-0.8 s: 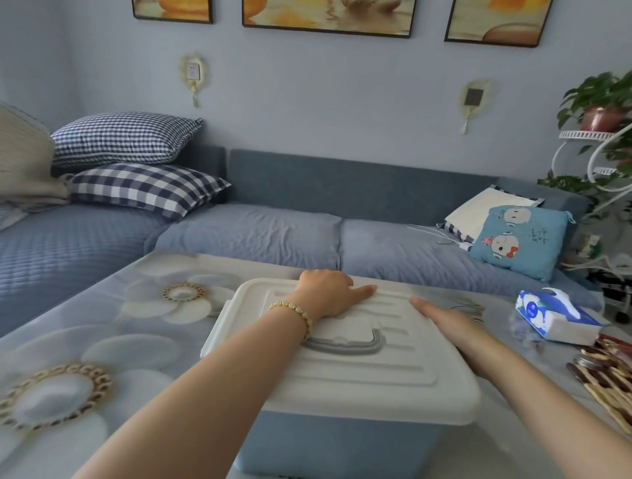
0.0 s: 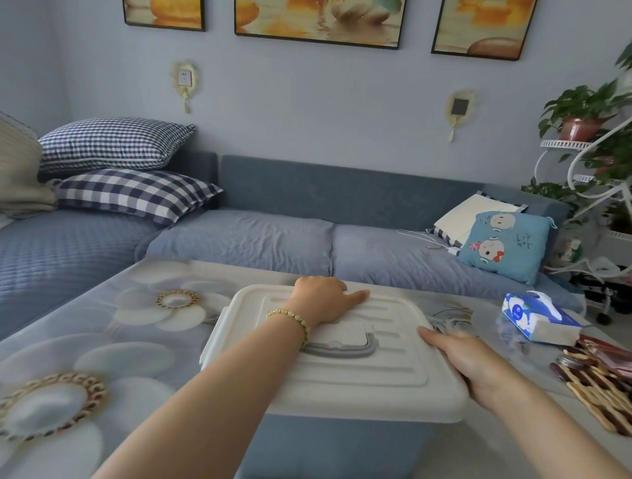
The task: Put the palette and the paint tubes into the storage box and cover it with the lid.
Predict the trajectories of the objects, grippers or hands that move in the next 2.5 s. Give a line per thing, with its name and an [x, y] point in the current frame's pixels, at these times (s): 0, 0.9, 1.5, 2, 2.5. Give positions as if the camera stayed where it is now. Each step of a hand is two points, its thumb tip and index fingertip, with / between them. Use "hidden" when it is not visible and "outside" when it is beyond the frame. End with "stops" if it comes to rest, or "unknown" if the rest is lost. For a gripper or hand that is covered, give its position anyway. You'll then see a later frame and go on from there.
left hand: [366, 290]/[342, 296] [247, 332]/[248, 334] [234, 334]/[244, 348] [243, 332]/[248, 322] [239, 326]/[244, 310]
right hand: [416, 334]/[410, 342] [244, 275]/[258, 266] [227, 292]/[246, 291] [228, 290]/[250, 286] [249, 275]/[253, 294]

